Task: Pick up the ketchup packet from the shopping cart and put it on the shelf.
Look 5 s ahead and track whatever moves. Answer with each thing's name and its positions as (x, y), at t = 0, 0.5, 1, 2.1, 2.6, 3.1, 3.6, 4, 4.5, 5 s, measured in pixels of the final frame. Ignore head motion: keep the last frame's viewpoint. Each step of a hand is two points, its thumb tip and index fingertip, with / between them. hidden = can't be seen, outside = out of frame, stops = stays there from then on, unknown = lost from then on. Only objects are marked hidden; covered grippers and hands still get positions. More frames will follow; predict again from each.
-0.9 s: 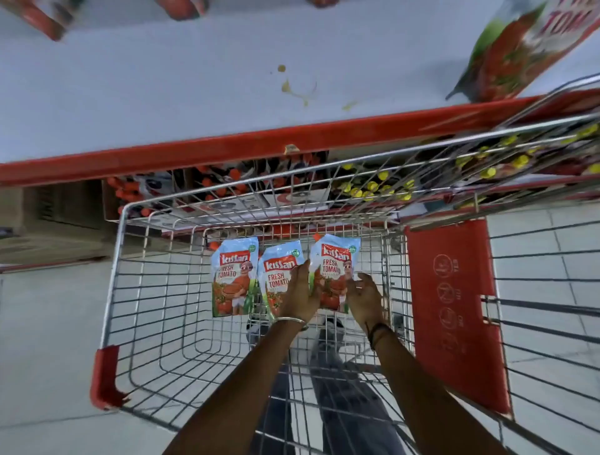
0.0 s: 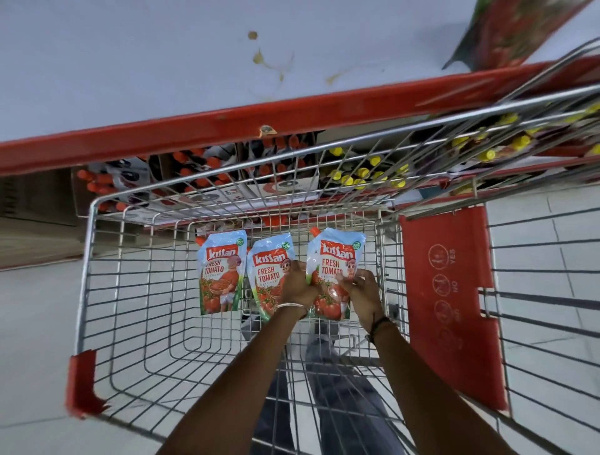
Kissan ketchup pouch: (334, 273) (347, 267) (362, 8) outside outside stops
Kissan ketchup pouch: (271, 275) (271, 275) (271, 275) (271, 275) (271, 275) (272, 275) (277, 278) (265, 277) (189, 219) outside
left hand: (322, 290)/(306, 268) (332, 297)/(325, 273) (304, 140)/(237, 53) (292, 45)/outside (237, 254)/(224, 228) (265, 285)/(252, 281) (268, 287)/(262, 289) (245, 297)/(242, 285) (131, 262)/(97, 235) outside
right hand: (337, 278)/(348, 275) (350, 278)/(364, 264) (382, 57)/outside (342, 15)/outside (286, 256)/(304, 229) (281, 288)/(284, 279) (286, 288)/(295, 284) (279, 294)/(288, 283) (190, 265)/(203, 229) outside

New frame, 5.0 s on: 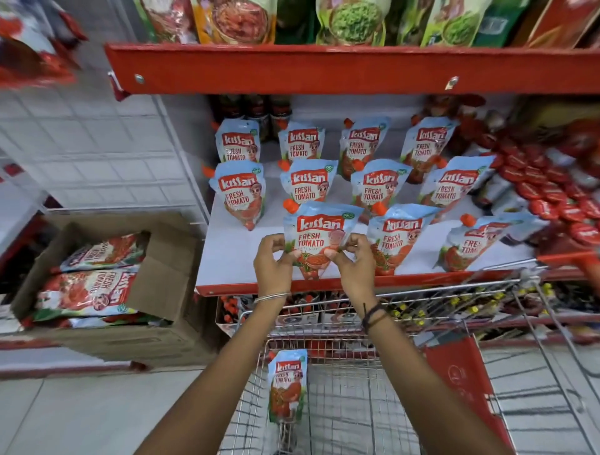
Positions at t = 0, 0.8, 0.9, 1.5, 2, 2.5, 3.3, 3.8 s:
Kissan ketchup pouch: (287, 385) (287, 385) (287, 385) (287, 385) (288, 381) (289, 378) (247, 288) (239, 247)
left hand: (297, 252)/(289, 240) (302, 265)/(289, 249) (297, 273)/(284, 254) (275, 373)/(271, 369) (277, 386)/(275, 393) (283, 389)/(275, 388) (232, 309)/(222, 301) (225, 260)/(214, 252)
right hand: (328, 250)/(341, 247) (328, 261)/(338, 252) (327, 270)/(342, 259) (301, 374)/(305, 371) (292, 386)/(294, 385) (294, 384)/(303, 380) (257, 298)/(269, 286) (256, 254)/(267, 246)

